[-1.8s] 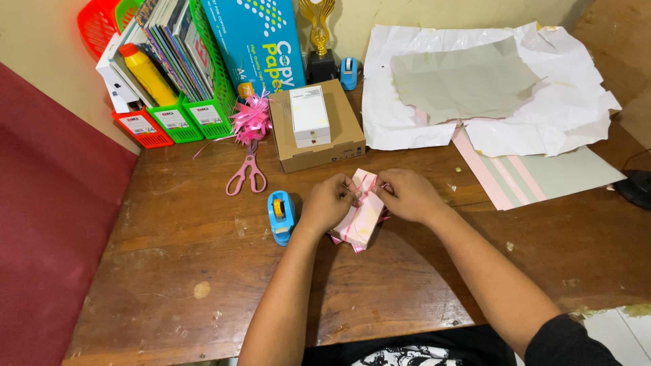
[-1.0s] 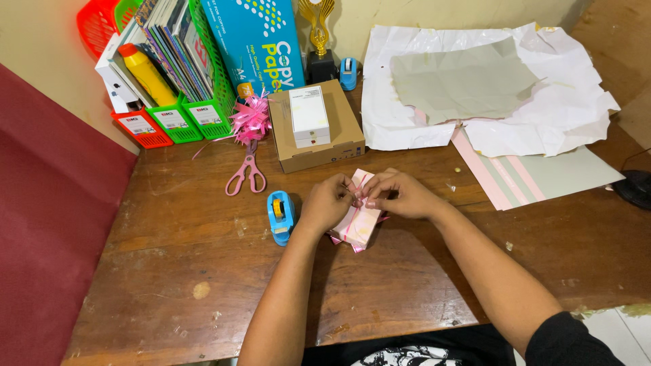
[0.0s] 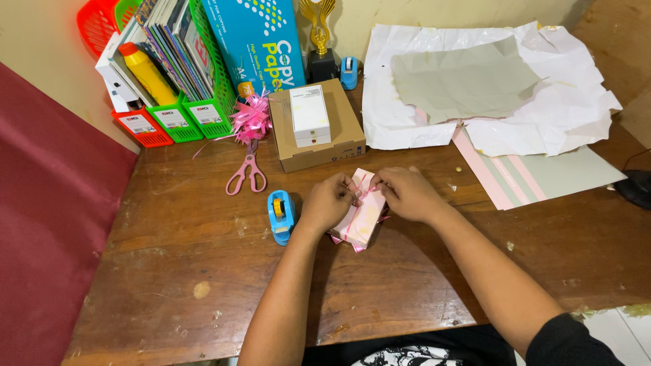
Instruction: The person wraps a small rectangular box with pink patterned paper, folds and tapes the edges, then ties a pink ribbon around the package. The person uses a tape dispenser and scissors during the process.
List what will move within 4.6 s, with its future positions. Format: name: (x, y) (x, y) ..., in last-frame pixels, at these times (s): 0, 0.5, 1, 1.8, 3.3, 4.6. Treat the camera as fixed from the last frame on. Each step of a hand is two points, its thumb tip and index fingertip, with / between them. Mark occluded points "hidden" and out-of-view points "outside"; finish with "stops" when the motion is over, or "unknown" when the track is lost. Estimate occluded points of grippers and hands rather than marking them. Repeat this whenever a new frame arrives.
right hand: (382, 188)/(376, 185) (379, 195)/(378, 189) (375, 192)/(372, 183) (369, 203)/(367, 200) (363, 197)/(361, 193) (361, 195)/(360, 190)

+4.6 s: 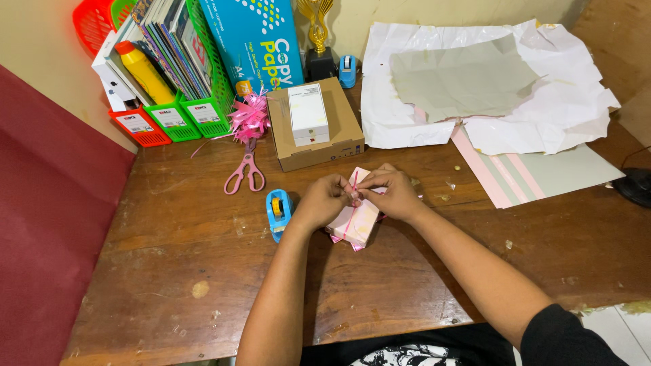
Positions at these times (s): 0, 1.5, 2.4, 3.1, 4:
right hand: (360, 194)/(359, 189) (360, 195)/(359, 187) (373, 201)/(368, 202) (363, 189)/(357, 187) (368, 190)/(362, 190)

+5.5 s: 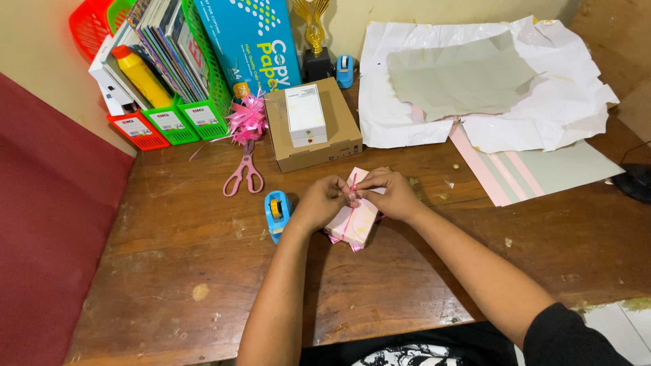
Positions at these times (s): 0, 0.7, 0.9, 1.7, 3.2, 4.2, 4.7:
left hand: (349, 198)/(349, 195) (351, 200)/(349, 197) (348, 198)/(348, 197) (348, 199)/(348, 198) (354, 188)/(350, 186) (358, 189)/(359, 182) (351, 191)/(358, 188)
right hand: (360, 195)/(357, 189) (361, 195)/(360, 189) (360, 195)/(361, 188) (359, 191)/(371, 184) (360, 192)/(379, 186) (362, 192)/(379, 180) (361, 194)/(367, 174)

